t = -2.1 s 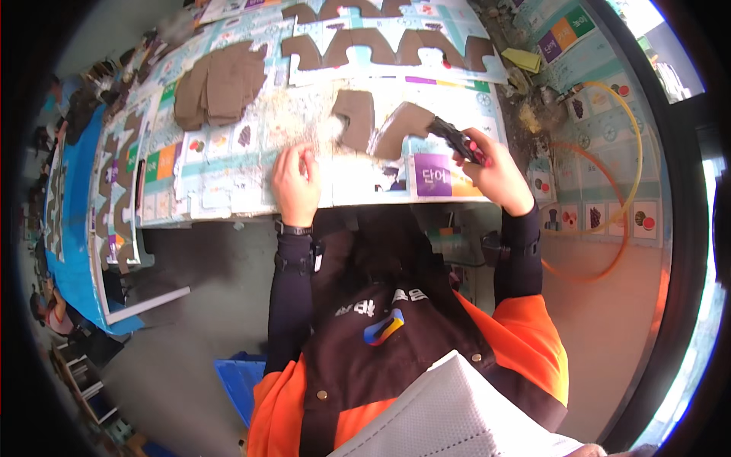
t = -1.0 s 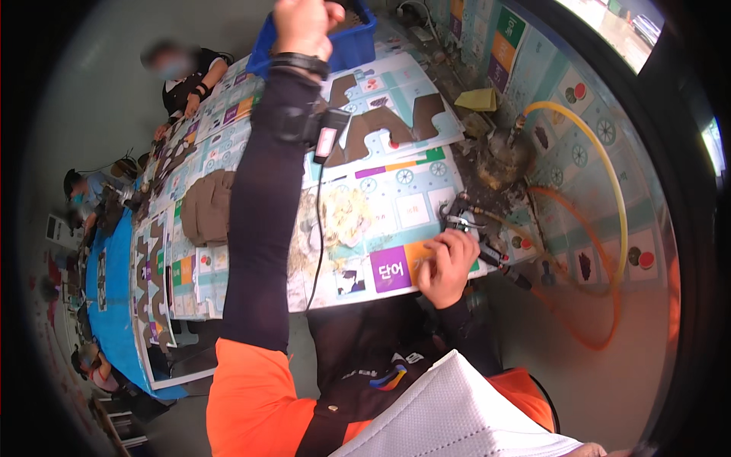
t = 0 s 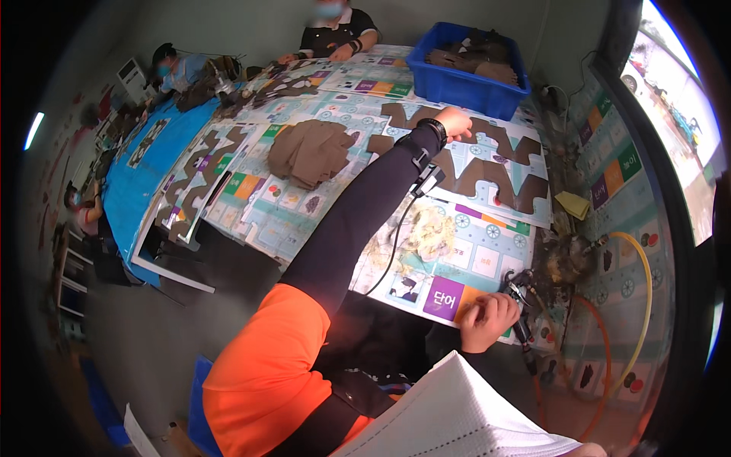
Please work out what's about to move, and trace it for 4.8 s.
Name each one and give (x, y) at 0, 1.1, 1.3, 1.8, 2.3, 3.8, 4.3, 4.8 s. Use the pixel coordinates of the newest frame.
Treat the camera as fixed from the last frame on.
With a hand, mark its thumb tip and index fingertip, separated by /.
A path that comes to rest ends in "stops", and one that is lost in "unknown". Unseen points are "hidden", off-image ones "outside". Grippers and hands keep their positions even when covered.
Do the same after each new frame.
printed board with rows of fabric pieces: (200, 181) (200, 181) (200, 181) (200, 181) (200, 181) (194, 181) (184, 185) (162, 191)
left hand: (470, 122)/(468, 127) (380, 154)/(383, 155) (377, 159)/(380, 158) (370, 162)/(372, 166) (369, 168)/(372, 168) (182, 237)/(188, 234) (182, 235)/(181, 230) (167, 247)/(162, 237)
right hand: (481, 305)/(484, 304) (482, 302)/(483, 300) (482, 302)/(483, 301) (482, 303)/(483, 300) (482, 302)/(486, 299) (488, 297)/(488, 298) (495, 296)/(494, 298) (497, 295)/(498, 299)

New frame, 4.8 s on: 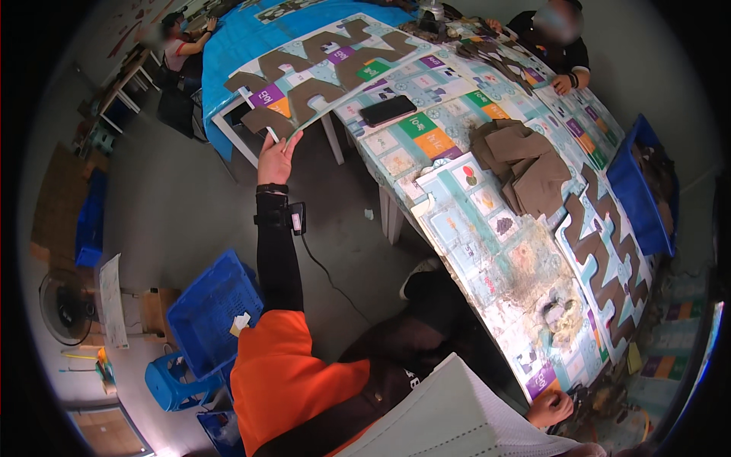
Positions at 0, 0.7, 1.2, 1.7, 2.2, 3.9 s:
printed board with rows of fabric pieces: (320, 71) (308, 28) (307, 24) (305, 20) stops
left hand: (283, 139)/(280, 122) (271, 69)/(270, 65) (346, 65)/(349, 60) (543, 219)/(537, 219) (568, 265)/(574, 257) (569, 213)/(567, 213)
right hand: (561, 392)/(559, 395) (558, 400)/(558, 399) (559, 399)/(561, 396) (559, 399)/(560, 399) (593, 452)/(602, 408) (562, 398)/(561, 400)

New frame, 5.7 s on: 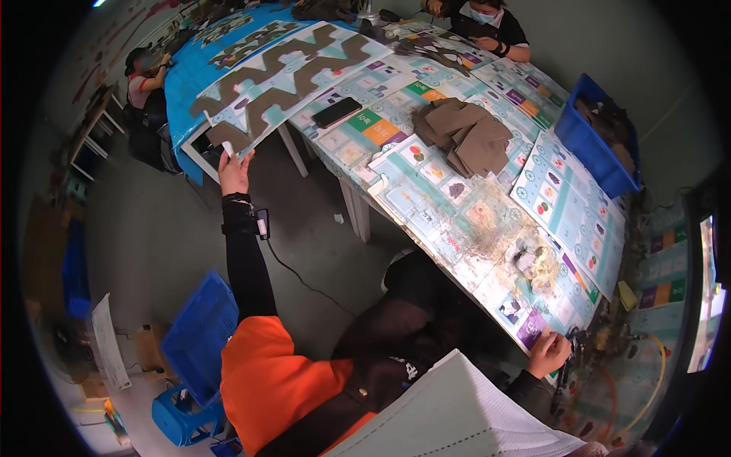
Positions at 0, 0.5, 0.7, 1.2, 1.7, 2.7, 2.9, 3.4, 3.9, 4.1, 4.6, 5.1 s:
printed board with rows of fabric pieces: (280, 80) (271, 67) (274, 67) (281, 64) stops
left hand: (234, 150)/(232, 143) (222, 107)/(225, 111) (232, 96)/(232, 100) (446, 307)/(475, 298) (521, 409)/(521, 376) (562, 414)/(540, 403) (576, 422)/(569, 419) (551, 452)/(540, 442) (505, 267)/(508, 254) (469, 184)/(472, 173) (473, 143)/(491, 120) (473, 137)/(490, 116)
right hand: (555, 333)/(554, 335) (556, 334)/(556, 337) (557, 335)/(557, 338) (556, 334)/(553, 336) (559, 336)/(556, 336) (559, 336)/(557, 336) (558, 339)/(555, 341) (586, 343)/(583, 341) (563, 331)/(567, 333) (546, 341)/(551, 334) stops

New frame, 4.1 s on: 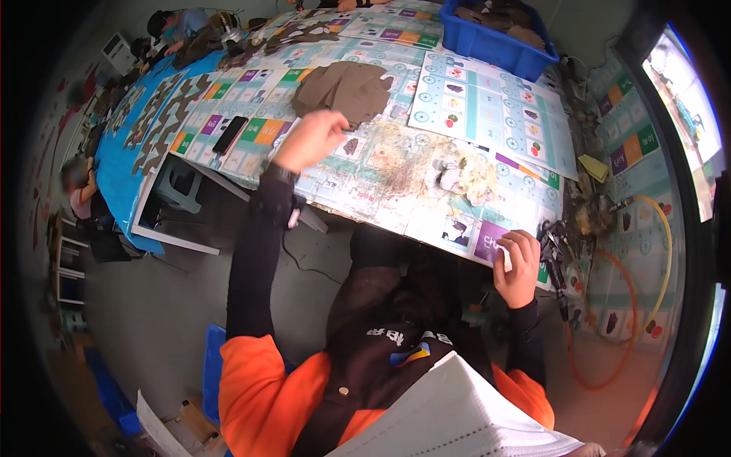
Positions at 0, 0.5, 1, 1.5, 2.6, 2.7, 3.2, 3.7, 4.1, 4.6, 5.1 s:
brown V-shaped fabric piece: hidden hidden (365, 77) (384, 86) (458, 189) stops
left hand: (346, 136)/(345, 125) (350, 97)/(360, 67) (347, 92)/(356, 65) (385, 115)/(386, 99) (447, 175)/(436, 172) (448, 174)/(437, 171) (445, 173)/(438, 170) (443, 172)/(439, 171) (445, 173)/(440, 169) (391, 172)/(362, 122) (387, 204)/(369, 160)
right hand: (505, 250)/(505, 241) (513, 248)/(515, 241) (511, 250)/(514, 242) (517, 246)/(521, 238) (490, 187)/(500, 185) (491, 187)/(502, 185) (498, 189)/(505, 185) (503, 192)/(506, 187) (506, 192)/(510, 186) (498, 234)/(541, 185) (492, 255)/(523, 198)

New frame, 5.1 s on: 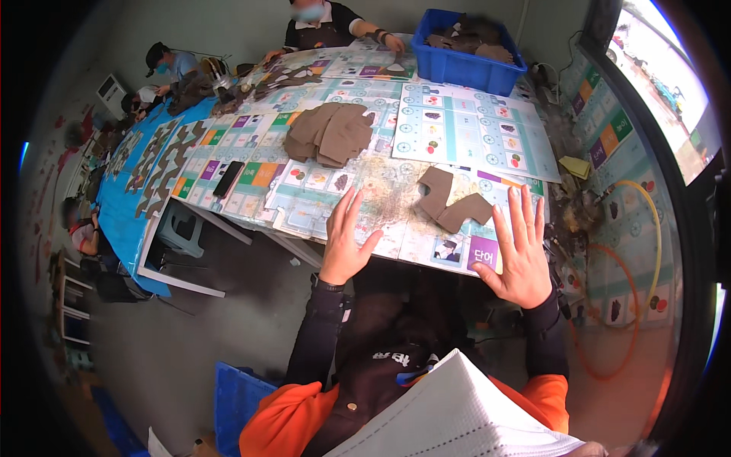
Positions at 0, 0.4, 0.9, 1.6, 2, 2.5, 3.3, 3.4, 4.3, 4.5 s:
black glue spray gun: (544, 251) (544, 251) (544, 251) (544, 251) (544, 251) (540, 245) (540, 249) (540, 249) (496, 177) (478, 166)
left hand: (377, 231)/(357, 191) (345, 259)/(350, 203) (199, 220)/(226, 222) (356, 223)/(345, 195) (387, 217)/(382, 198) (383, 215)/(384, 202) (308, 187)/(288, 153) (323, 186)/(311, 156) (379, 211)/(377, 214) (379, 210)/(375, 215)
right hand: (478, 262)/(498, 204) (499, 306)/(492, 234) (470, 369)/(477, 330) (489, 374)/(486, 304) (520, 285)/(531, 254) (543, 269)/(550, 241) (569, 226)/(579, 191) (561, 240)/(567, 210) (508, 190)/(502, 191) (490, 178)/(487, 184)

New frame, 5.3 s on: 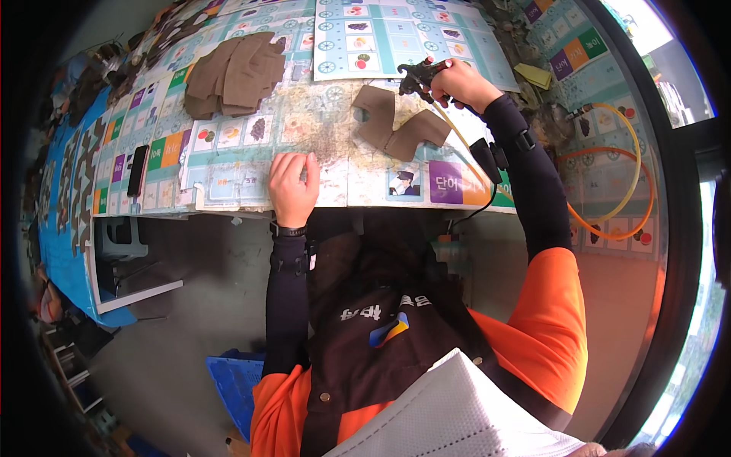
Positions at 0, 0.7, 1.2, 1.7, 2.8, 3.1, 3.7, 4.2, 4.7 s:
black glue spray gun: (425, 79) (422, 89) (418, 104) (417, 125) (430, 134) (427, 141) (439, 131) (457, 123) (473, 115)
right hand: (438, 91)/(433, 93) (439, 102)/(444, 110) (443, 120)/(441, 121) (443, 142)/(436, 139) (445, 162)/(444, 156) (444, 168)/(446, 165) (457, 157)/(451, 154) (469, 143)/(465, 145) (482, 132)/(480, 135)

